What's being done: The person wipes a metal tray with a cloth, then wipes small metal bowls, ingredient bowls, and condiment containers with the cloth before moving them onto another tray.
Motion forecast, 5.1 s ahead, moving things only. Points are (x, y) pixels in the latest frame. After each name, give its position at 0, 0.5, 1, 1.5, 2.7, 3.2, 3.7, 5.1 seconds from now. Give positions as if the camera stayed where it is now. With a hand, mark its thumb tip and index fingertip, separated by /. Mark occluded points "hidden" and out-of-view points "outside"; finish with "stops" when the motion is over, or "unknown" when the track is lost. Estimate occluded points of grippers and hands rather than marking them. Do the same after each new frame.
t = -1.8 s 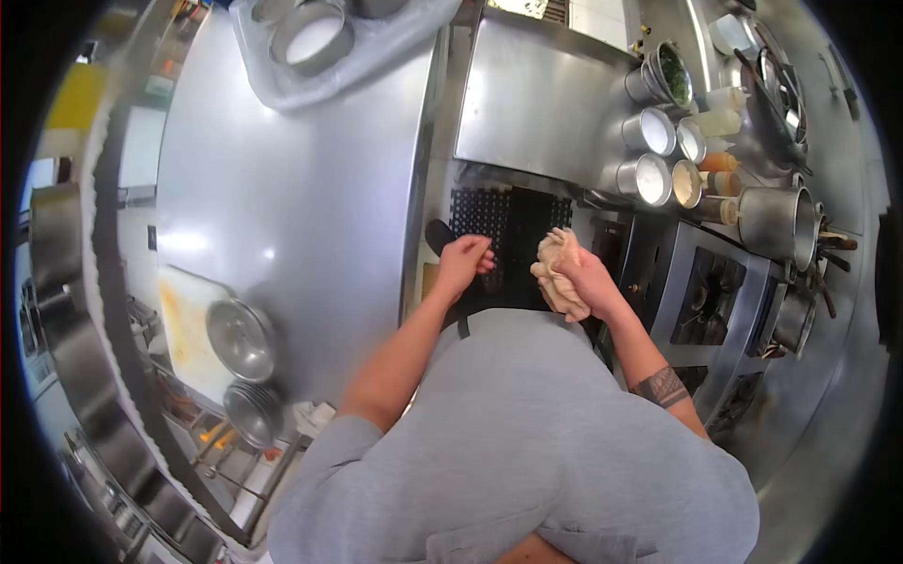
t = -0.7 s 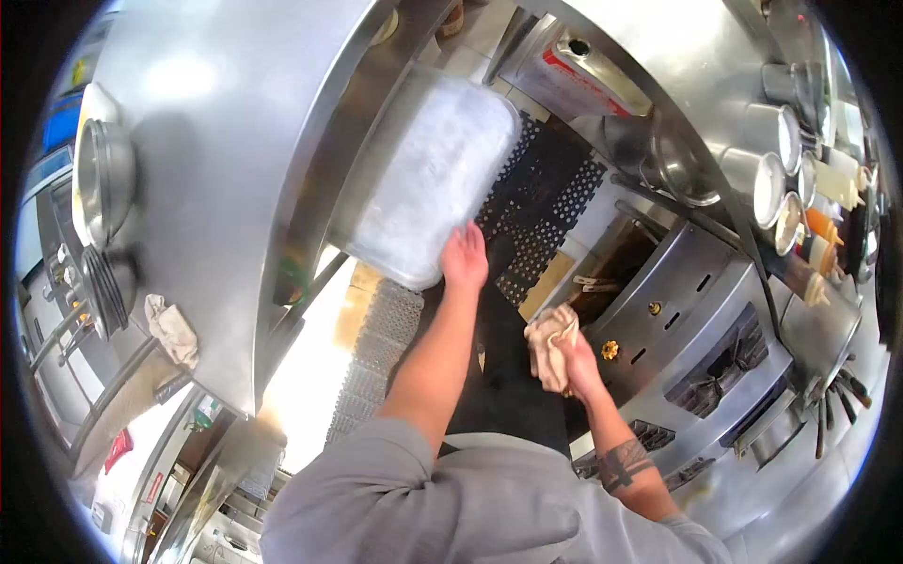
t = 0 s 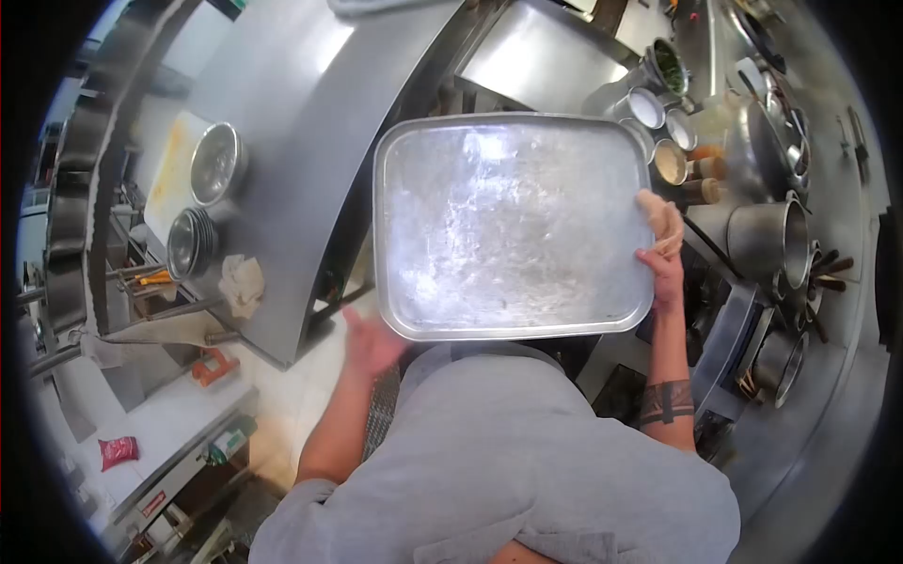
peach cloth: (660, 223) (550, 106) (671, 73) (665, 51) outside (553, 56) (699, 132) (468, 86)
rectangular metal tray: (514, 227) (525, 92) (530, 132) (522, 147) outside outside outside outside
small metal bowl of off-white granules: (632, 138) (632, 138) (632, 138) (632, 138) (632, 138) (632, 138) (632, 138) (349, 92)
left hand: (348, 302)/(407, 281) (400, 132)/(442, 125) (397, 188)/(428, 183) (433, 214)/(453, 215) outside outside outside (321, 88)/(317, 88)
right hand: (641, 252)/(666, 205) (510, 165)/(527, 113) (643, 40)/(652, 27) (625, 35)/(614, 23) (530, 4)/outside (567, 57)/(562, 48) (749, 146)/(726, 121) (460, 56)/(452, 76)

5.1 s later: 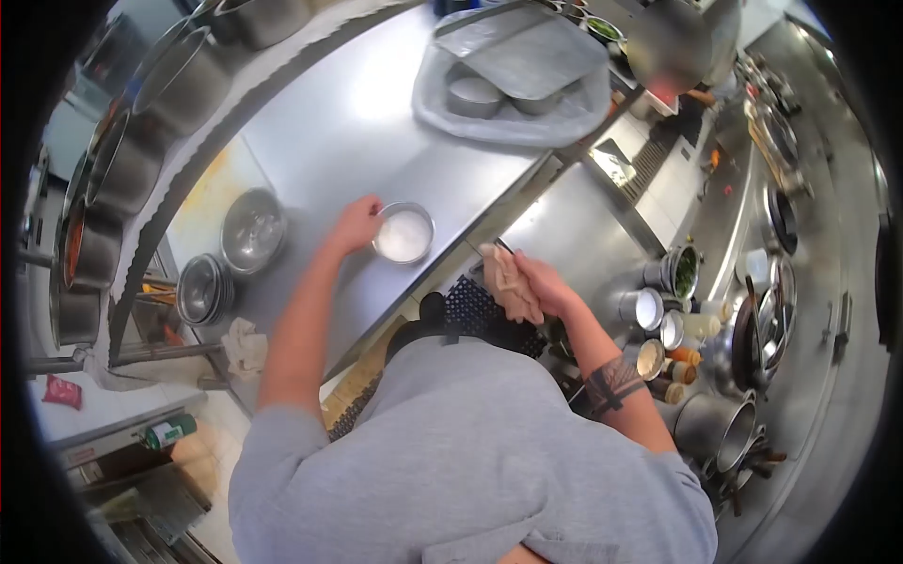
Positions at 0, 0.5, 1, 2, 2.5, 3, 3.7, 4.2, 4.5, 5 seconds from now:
peach cloth: (509, 282) (416, 230) (405, 270) (428, 267) (457, 176) (501, 205) (598, 325) (609, 322) (603, 316) (463, 234)
small metal bowl of off-white granules: (404, 234) (380, 231) (381, 220) (392, 220) (466, 223) (547, 141) (446, 38) (461, 32) stops
small metal bowl of white powder: (642, 309) (642, 309) (642, 309) (642, 309) (642, 309) (642, 309) (642, 309) (642, 312) (628, 285) (433, 219)
left hand: (379, 217)/(375, 214) (381, 204)/(388, 201) (372, 197)/(378, 194) (402, 223)/(399, 187) (452, 253)/(489, 190) (537, 172)/(572, 112) (471, 32)/(463, 18) (472, 47)/(470, 24) (485, 179)/(501, 146) (424, 243)/(447, 184)
right hand: (515, 252)/(500, 262) (398, 214)/(418, 228) (403, 229)/(402, 255) (427, 242)/(429, 251) (482, 185)/(454, 180) (538, 165)/(506, 147) (625, 328)/(615, 313) (635, 321)/(627, 323) (631, 305)/(624, 314) (444, 204)/(453, 208)

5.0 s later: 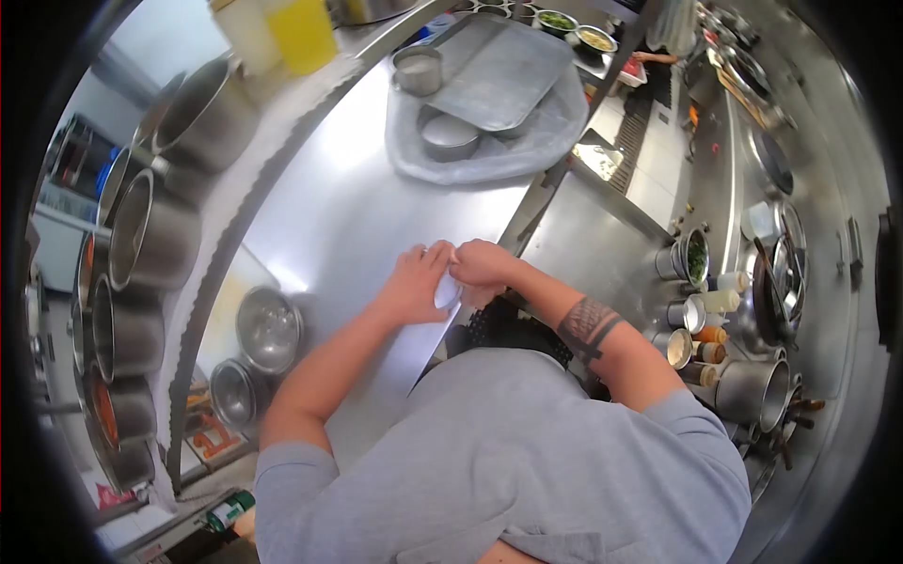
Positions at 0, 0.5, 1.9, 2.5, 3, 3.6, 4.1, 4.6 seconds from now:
peach cloth: (477, 292) (421, 265) (456, 291) (468, 221) (518, 165) (598, 277) (647, 341) (603, 322)
small metal bowl of white powder: (444, 286) (412, 276) (424, 280) (481, 274) (541, 216) (434, 94) (462, 87) (458, 86)
small metal bowl of tan powder: (676, 348) (676, 348) (676, 348) (676, 348) (676, 348) (676, 348) (676, 348) (635, 298)
left hand: (442, 311)/(450, 248) (423, 302)/(405, 249) (419, 292)/(416, 236) (479, 302)/(490, 228) (542, 241)/(558, 171) (466, 97)/(472, 66) (491, 101)/(504, 68) (492, 221)/(505, 194)
right hand: (451, 269)/(461, 266) (417, 270)/(423, 265) (435, 260)/(440, 261) (487, 224)/(461, 226) (542, 202)/(520, 186) (623, 265)/(603, 250) (671, 352)/(661, 340) (631, 313)/(623, 313)

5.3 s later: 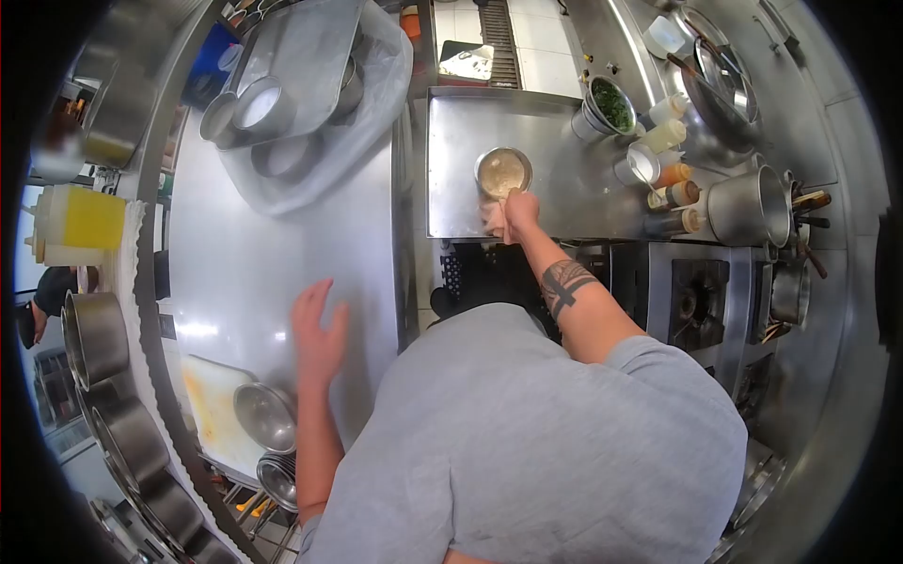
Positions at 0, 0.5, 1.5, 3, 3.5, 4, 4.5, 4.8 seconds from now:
peach cloth: (497, 220) (482, 232) (386, 303) (389, 281) (548, 223) (606, 195) (538, 223) (421, 267)
small metal bowl of tan powder: (502, 173) (463, 178) (341, 298) (377, 179) (261, 34) (236, 85) (235, 78) (235, 78)
small metal bowl with white seasoning and spoon: (636, 165) (636, 165) (636, 165) (636, 165) (636, 165) (640, 166) (532, 161) (352, 245)
small metal spoon: (646, 179) (646, 179) hidden hidden hidden (646, 177) (559, 162) (348, 215)
left hand: (341, 307)/(330, 282) (363, 307)/(343, 270) (348, 320)/(314, 277) (393, 220)/(349, 132) (283, 33)/(269, 4) (243, 80)/(225, 65) (353, 183)/(348, 140) (367, 282)/(326, 212)
right hand: (514, 189)/(509, 201) (485, 190)/(487, 201) (341, 283)/(357, 278) (355, 229)/(337, 231) (549, 185)/(538, 193) (634, 174)/(622, 182) (546, 182)/(548, 192) (378, 237)/(390, 237)

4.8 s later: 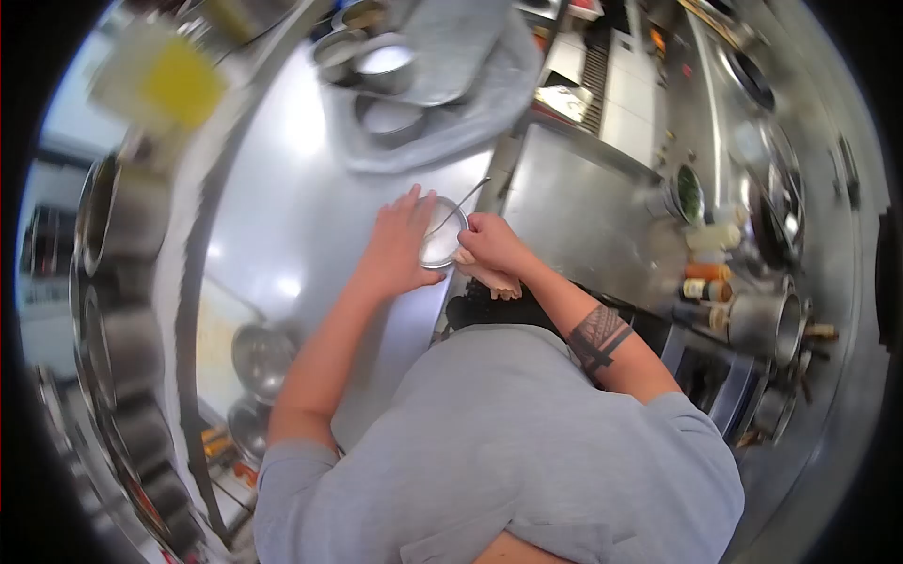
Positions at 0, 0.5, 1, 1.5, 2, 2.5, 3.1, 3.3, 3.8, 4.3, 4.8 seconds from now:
peach cloth: (490, 276) (415, 221) (418, 234) (421, 263) (433, 268) (428, 260) (439, 289) (449, 262) (457, 303) (461, 309) (554, 283)
small metal bowl with white seasoning and spoon: (440, 233) (392, 248) (397, 249) (395, 250) (399, 259) (402, 262) (394, 249) (406, 255) (497, 259) (453, 241) (400, 250)
small metal spoon: (459, 204) (366, 210) (371, 200) (373, 203) (368, 210) (380, 208) (374, 198) (383, 193) (499, 176) hidden hidden
left hand: (439, 272)/(431, 191) (404, 279)/(382, 212) (405, 269)/(386, 215) (406, 266)/(385, 215) (406, 284)/(389, 226) (411, 286)/(397, 228) (410, 271)/(383, 217) (418, 281)/(395, 218) (502, 294)/(500, 212) (471, 284)/(448, 202) (424, 262)/(378, 218)
right hand: (462, 234)/(469, 238) (406, 203)/(415, 195) (404, 222)/(414, 210) (406, 229)/(426, 233) (404, 237)/(418, 235) (403, 233)/(411, 228) (416, 261)/(424, 259) (452, 233)/(443, 238) (482, 236)/(448, 233) (495, 264)/(456, 269) (601, 254)/(561, 247)

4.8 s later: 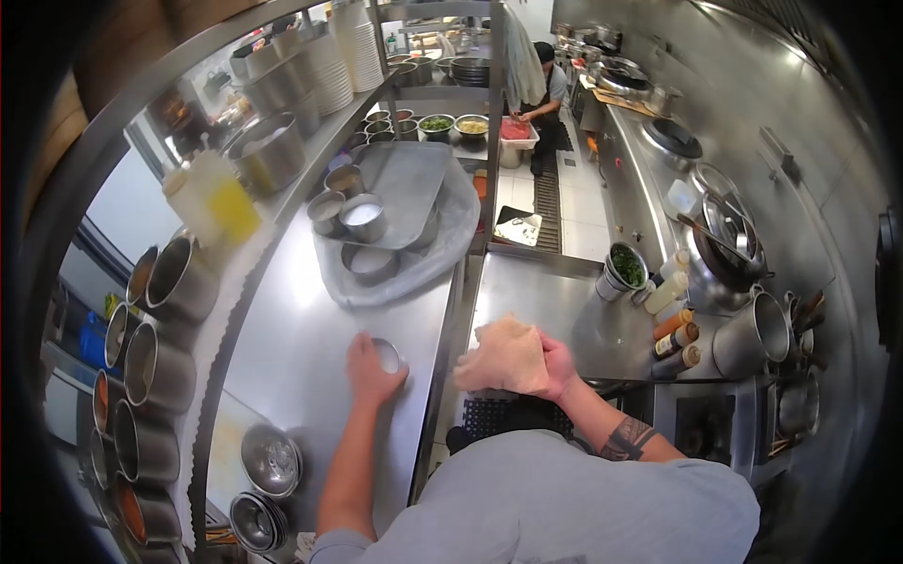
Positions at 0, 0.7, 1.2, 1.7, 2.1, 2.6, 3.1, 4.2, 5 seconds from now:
peach cloth: (504, 358) (587, 350) (611, 364) (616, 372) (616, 366) (611, 359) (560, 338) (630, 295) (676, 366)
small metal bowl with white seasoning and spoon: (385, 361) (388, 369) (388, 369) (396, 368) (385, 369) (395, 348) (437, 182) (393, 187) (393, 187)
small metal spoon: hidden (356, 366) (359, 377) (353, 358) (349, 344) (381, 247) (421, 150) hidden hidden
left hand: (404, 366)/(365, 333) (376, 364)/(366, 362) (372, 372)/(369, 379) (375, 354)/(355, 344) (386, 349)/(355, 337) (419, 352)/(375, 320) (451, 195)/(430, 160) (592, 286)/(604, 249) (681, 379)/(683, 341)
right hand: (536, 326)/(502, 329) (607, 324)/(580, 330) (625, 337)/(600, 347) (628, 348)/(604, 357) (632, 339)/(607, 348) (627, 332)/(602, 342) (581, 314)/(553, 321) (672, 293)/(631, 279) (685, 345)/(665, 344)

